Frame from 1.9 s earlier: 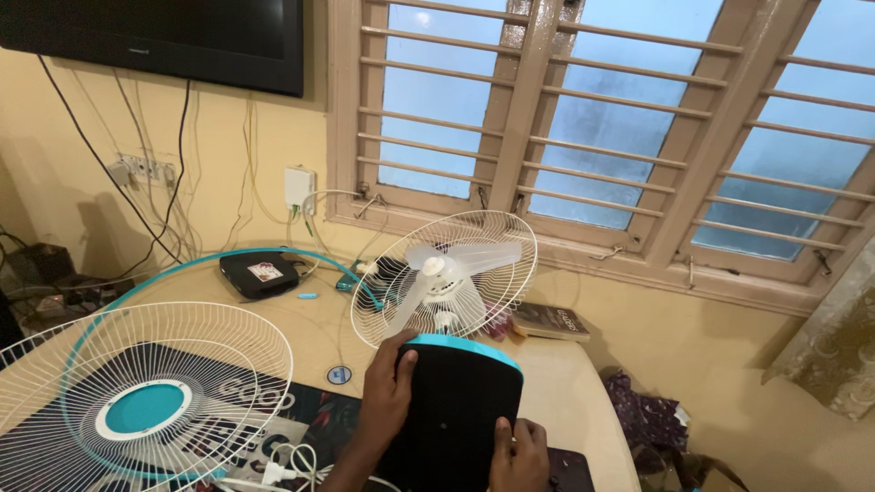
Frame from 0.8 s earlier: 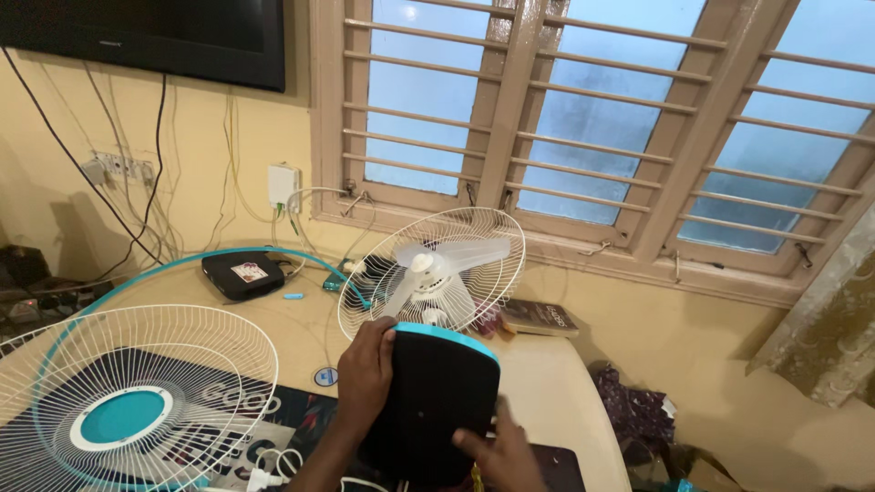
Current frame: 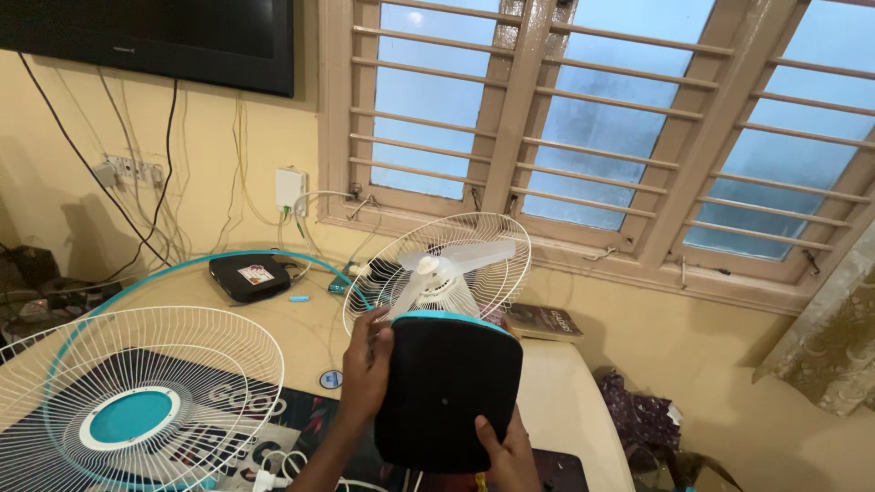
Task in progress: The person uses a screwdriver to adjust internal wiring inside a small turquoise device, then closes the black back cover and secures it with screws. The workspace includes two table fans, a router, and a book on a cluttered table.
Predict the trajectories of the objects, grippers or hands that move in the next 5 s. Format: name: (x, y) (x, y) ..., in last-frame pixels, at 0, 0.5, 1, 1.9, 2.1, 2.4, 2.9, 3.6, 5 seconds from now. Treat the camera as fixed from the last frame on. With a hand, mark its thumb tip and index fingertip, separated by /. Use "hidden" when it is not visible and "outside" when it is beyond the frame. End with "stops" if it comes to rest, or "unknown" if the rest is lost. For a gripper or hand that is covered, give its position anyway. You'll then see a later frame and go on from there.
black back cover: (446, 396) (451, 396) (455, 382) (471, 380) (472, 383) (468, 391) (461, 389) (471, 407) (458, 423)
left hand: (387, 329)/(387, 310) (417, 474)/(383, 397) (432, 474)/(408, 424) (392, 470)/(391, 424) (373, 400)/(376, 379) (414, 370)/(396, 324) (439, 363)/(426, 329) (434, 366)/(418, 333) (415, 347)/(436, 327)
right hand: (480, 414)/(495, 385) (485, 406)/(498, 385) (492, 398)/(503, 379) (502, 397)/(507, 383) (504, 399)/(508, 387) (501, 407)/(504, 394) (487, 409)/(500, 395) (515, 388)/(550, 374) (521, 390)/(529, 364)

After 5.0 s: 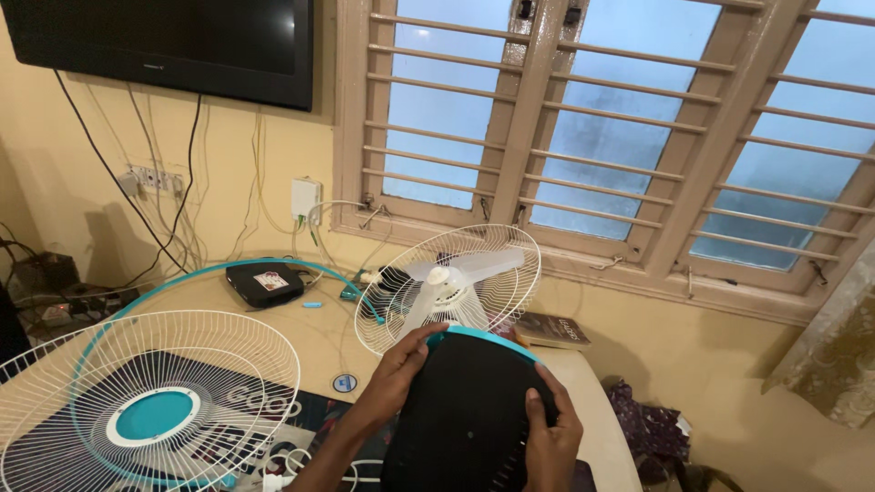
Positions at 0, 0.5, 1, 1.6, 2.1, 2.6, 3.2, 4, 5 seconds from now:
black back cover: (469, 421) (466, 426) (461, 430) (462, 432) (459, 441) (462, 439) (461, 437) (459, 433) (441, 407)
left hand: (428, 347)/(448, 328) (420, 349)/(441, 330) (419, 351)/(438, 335) (419, 357)/(439, 342) (421, 362)/(441, 353) (426, 371)/(436, 355) (416, 368)/(424, 353) (413, 369)/(423, 351) (400, 326)/(405, 316)
right hand: (530, 391)/(538, 366) (522, 392)/(530, 367) (520, 399)/(528, 374) (520, 398)/(527, 373) (515, 411)/(522, 386) (517, 404)/(529, 380) (514, 398)/(536, 399) (519, 387)/(517, 368) (474, 399)/(484, 383)

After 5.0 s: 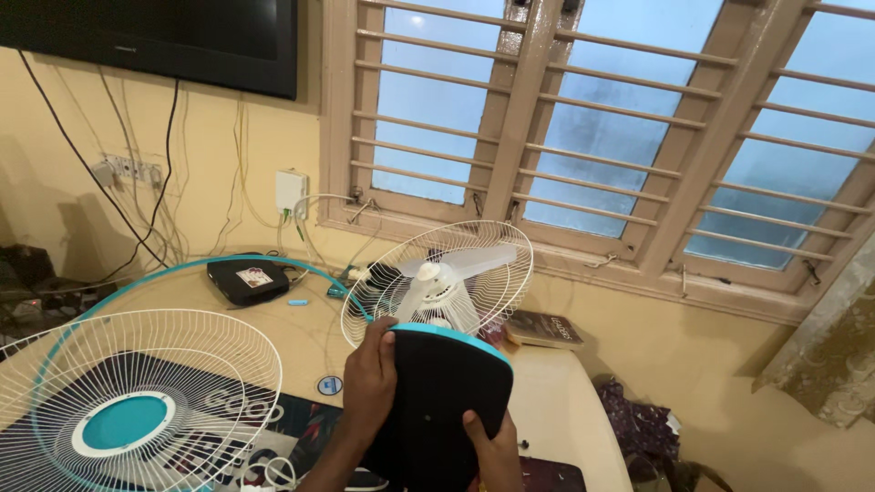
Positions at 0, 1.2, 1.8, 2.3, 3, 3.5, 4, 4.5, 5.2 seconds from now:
black back cover: (432, 414) (451, 398) (451, 397) (444, 397) (422, 408) (420, 422) (424, 424) (429, 428) (415, 420)
left hand: (389, 331)/(394, 319) (421, 368)/(404, 353) (429, 416)/(410, 392) (422, 413)/(407, 393) (407, 413)/(389, 387) (404, 426)/(391, 397) (408, 429)/(391, 398) (387, 425)/(347, 386) outside/(523, 462)
right hand: (466, 405)/(476, 387) (492, 384)/(489, 384) (492, 379)/(492, 379) (457, 433)/(481, 397) (434, 452)/(456, 409) (430, 467)/(459, 424) (449, 473)/(475, 414) (456, 481)/(481, 420) (570, 484)/(575, 476)

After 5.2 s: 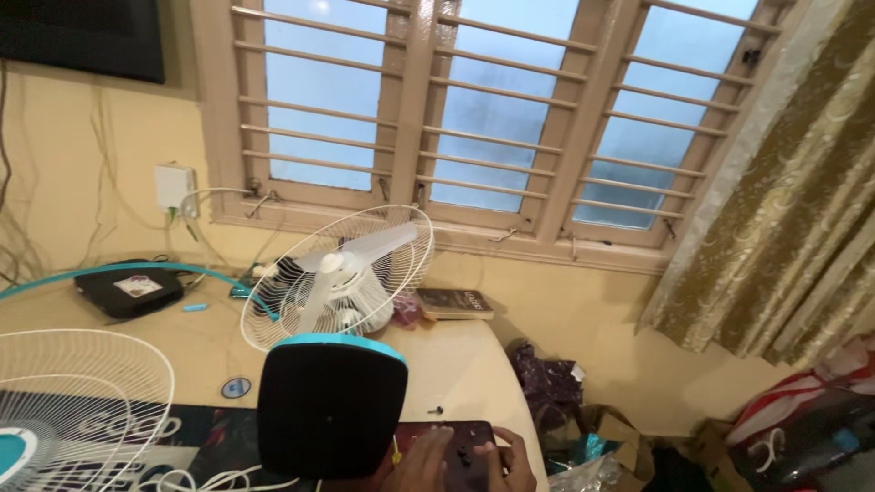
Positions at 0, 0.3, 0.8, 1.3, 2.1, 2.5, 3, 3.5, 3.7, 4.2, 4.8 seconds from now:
left hand: (443, 465)/(447, 429) (436, 443)/(436, 405) (435, 441)/(434, 429) (435, 432)/(432, 428) (440, 416)/(439, 410) (443, 409)/(441, 407) (447, 406)/(444, 411) (453, 410)/(443, 412) (452, 411)/(445, 411) (450, 407)/(448, 398) (454, 410)/(457, 405)
right hand: (492, 441)/(497, 433) (486, 430)/(483, 426) (466, 431)/(468, 424) (474, 434)/(470, 428) (463, 445)/(466, 435) (459, 444)/(462, 436) (478, 422)/(479, 418) (480, 420)/(480, 410) (482, 420)/(480, 410) (482, 416)/(483, 406) (475, 418)/(476, 410)

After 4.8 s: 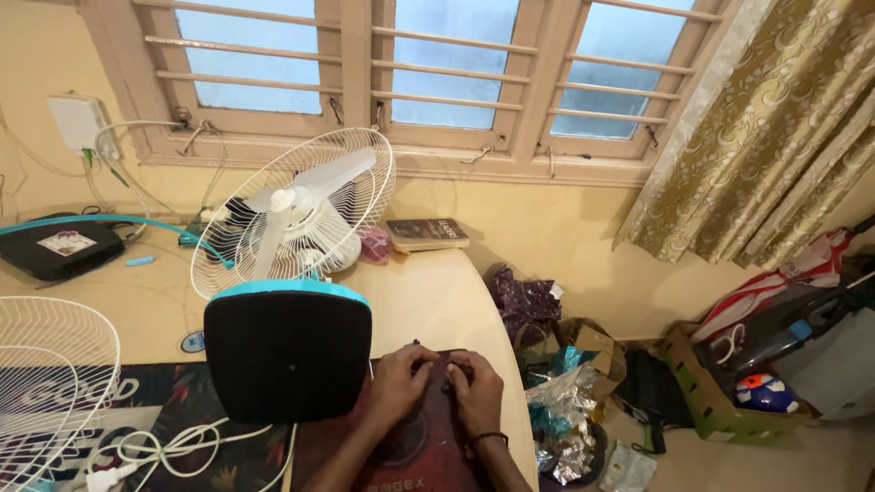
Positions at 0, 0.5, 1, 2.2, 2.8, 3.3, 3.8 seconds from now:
small black rubber foot: (447, 385) (447, 358) (446, 358) (432, 355) stops
left hand: (431, 362)/(434, 356) (424, 354)/(426, 351) (424, 353)/(423, 349) (426, 360)/(415, 355) (427, 363)/(428, 348) (424, 360)/(424, 356) (424, 361)/(424, 360)
right hand: (453, 367)/(454, 359) (451, 351)/(451, 346) (448, 355)/(447, 351) (443, 358)/(446, 347) (440, 359)/(443, 350) (432, 366)/(431, 353) (432, 366)/(436, 354)

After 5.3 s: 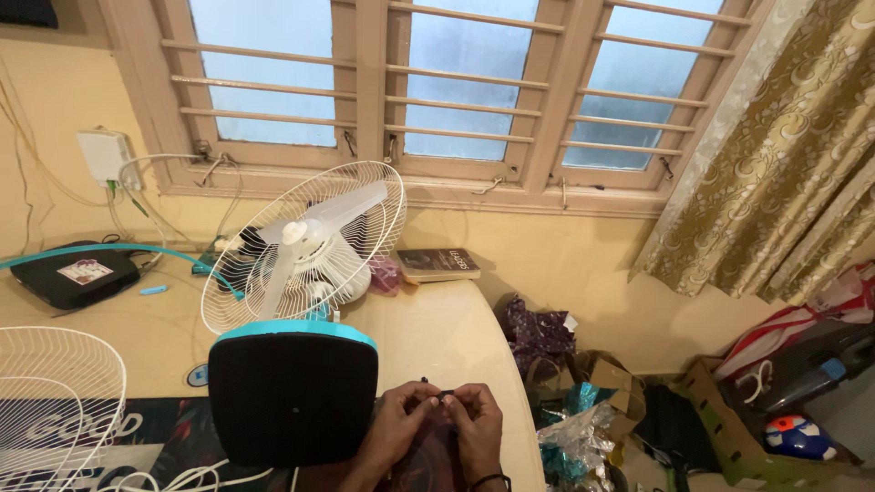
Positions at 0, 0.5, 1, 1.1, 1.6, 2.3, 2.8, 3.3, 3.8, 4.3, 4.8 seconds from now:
small black rubber foot: (444, 395) (440, 400) (436, 397) (437, 397) (446, 396) (444, 391) (392, 404) (395, 388) (395, 379) (385, 374) (372, 371)
small metal screw: (437, 396) (435, 397) (433, 398) (434, 398) hidden hidden (388, 406) (391, 389) (393, 381) (384, 376) hidden
left hand: (435, 400)/(438, 398) (437, 402)/(441, 399) (432, 398)/(437, 396) (433, 399)/(437, 397) (433, 399)/(439, 393) (432, 396)/(444, 382) (376, 414)/(381, 401) (280, 366)/(244, 324) (357, 399)/(350, 321) (358, 384)/(339, 328) (356, 387)/(337, 324)
right hand: (448, 398)/(455, 393) (443, 401)/(444, 396) (441, 405)/(439, 394) (441, 404)/(438, 394) (448, 399)/(448, 393) (448, 397)/(451, 387) (400, 406)/(401, 399) (391, 395)/(392, 394) (396, 387)/(398, 375) (385, 383)/(387, 371) (375, 378)/(381, 364)

